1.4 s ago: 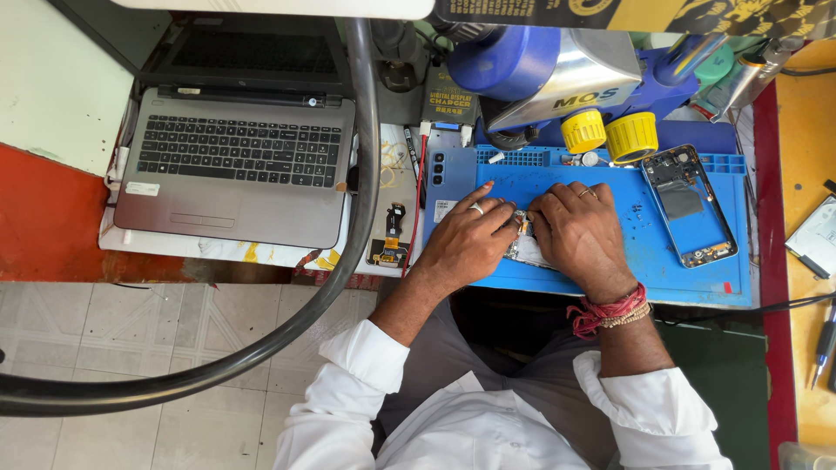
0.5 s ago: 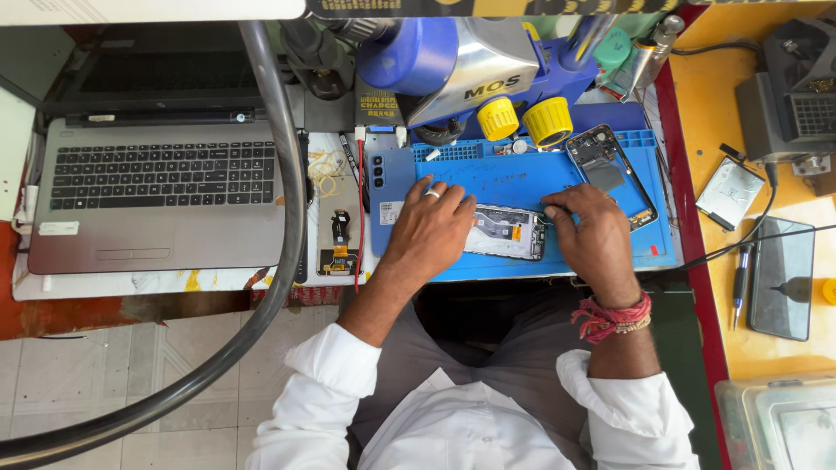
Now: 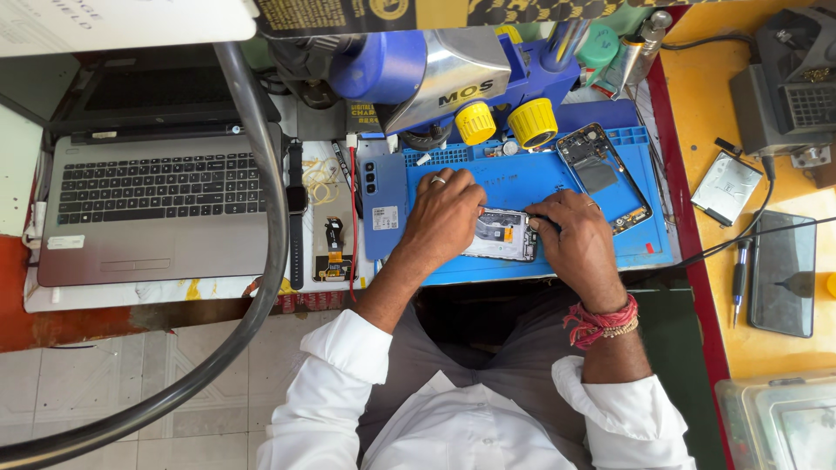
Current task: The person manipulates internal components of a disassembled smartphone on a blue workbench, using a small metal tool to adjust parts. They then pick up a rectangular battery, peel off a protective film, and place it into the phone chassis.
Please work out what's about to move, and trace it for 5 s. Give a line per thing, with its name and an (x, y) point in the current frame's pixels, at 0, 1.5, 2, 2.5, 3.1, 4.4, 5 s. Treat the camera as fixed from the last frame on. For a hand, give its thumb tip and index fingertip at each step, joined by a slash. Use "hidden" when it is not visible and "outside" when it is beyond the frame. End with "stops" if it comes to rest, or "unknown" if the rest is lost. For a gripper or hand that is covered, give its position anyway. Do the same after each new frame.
left hand: (476, 206)/(478, 207) (483, 207)/(479, 207) (488, 203)/(483, 206) (485, 204)/(482, 204) (501, 226)/(515, 217) (507, 238)/(517, 214) (507, 246)/(517, 215)

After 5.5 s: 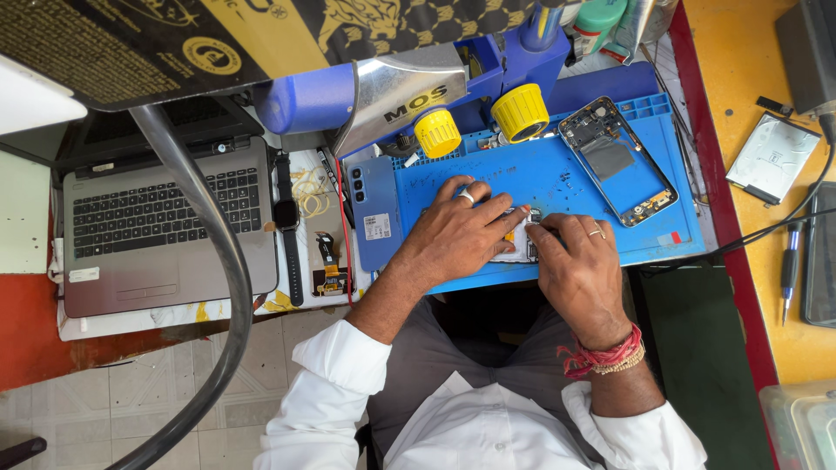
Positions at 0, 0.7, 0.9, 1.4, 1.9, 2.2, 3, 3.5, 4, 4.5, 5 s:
left hand: (510, 251)/(523, 212) (512, 253)/(525, 211) (513, 253)/(527, 212) (512, 251)/(525, 210) (511, 251)/(525, 208) (510, 252)/(525, 208) (510, 252)/(524, 210) (511, 251)/(526, 210) (508, 253)/(524, 211) (509, 275)/(526, 214) (511, 275)/(527, 212)
right hand: (543, 242)/(530, 226) (553, 237)/(537, 216) (555, 242)/(534, 218) (549, 248)/(533, 214) (548, 246)/(533, 213) (547, 247)/(533, 214) (551, 246)/(534, 216) (553, 246)/(539, 213) (553, 247)/(537, 213) (570, 228)/(535, 213) (570, 239)/(533, 215)

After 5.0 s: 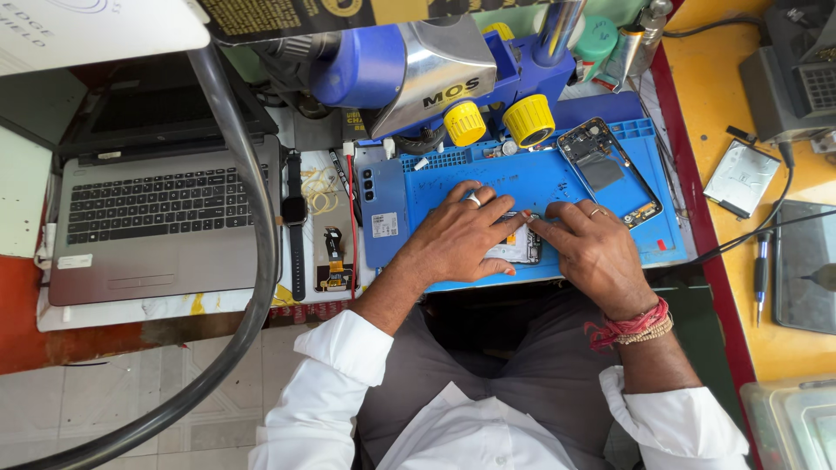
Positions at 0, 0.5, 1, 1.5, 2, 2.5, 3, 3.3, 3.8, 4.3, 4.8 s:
right hand: (564, 241)/(531, 218) (557, 243)/(527, 221) (555, 239)/(528, 222) (556, 231)/(532, 222) (548, 234)/(532, 225) (559, 241)/(531, 223) (556, 238)/(530, 221) (555, 235)/(533, 222) (558, 237)/(532, 228) stops

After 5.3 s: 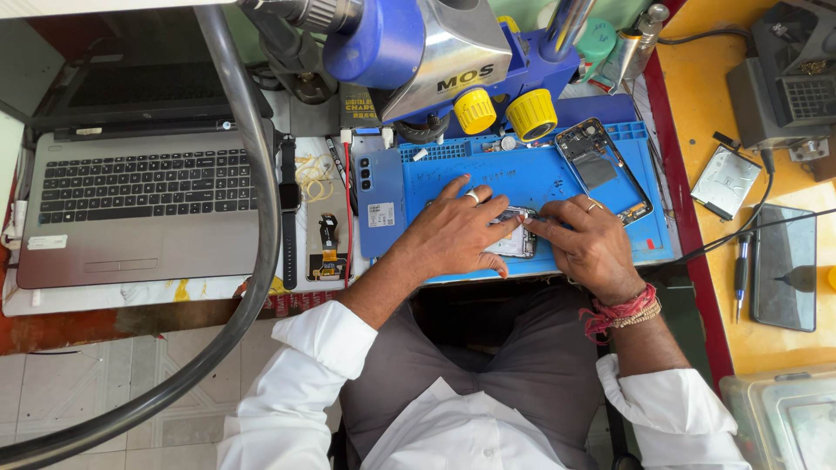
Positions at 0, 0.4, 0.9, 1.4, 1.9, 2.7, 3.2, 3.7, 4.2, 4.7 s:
right hand: (550, 231)/(524, 220) (551, 229)/(535, 223) (542, 214)/(533, 205) (542, 217)/(529, 204) (548, 212)/(531, 202) stops

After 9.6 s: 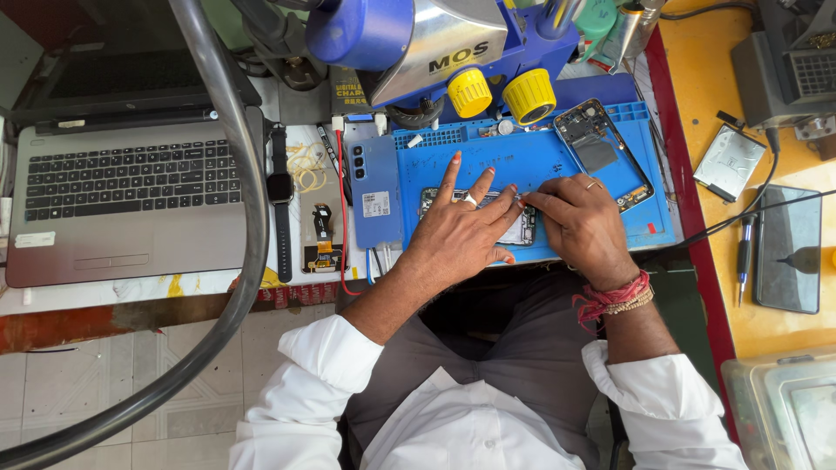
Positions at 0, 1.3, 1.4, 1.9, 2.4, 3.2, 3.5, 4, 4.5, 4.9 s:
left hand: (510, 264)/(516, 204) (509, 270)/(518, 207) (508, 270)/(519, 207) (518, 269)/(522, 207) (532, 270)/(519, 210) (542, 271)/(519, 205) stops
right hand: (542, 206)/(528, 196) (544, 201)/(533, 194) (545, 201)/(531, 194) (543, 204)/(524, 192) (543, 207)/(519, 194) (543, 213)/(516, 189) (544, 211)/(511, 191) (536, 214)/(501, 189) (532, 216)/(497, 189) (537, 214)/(484, 190)

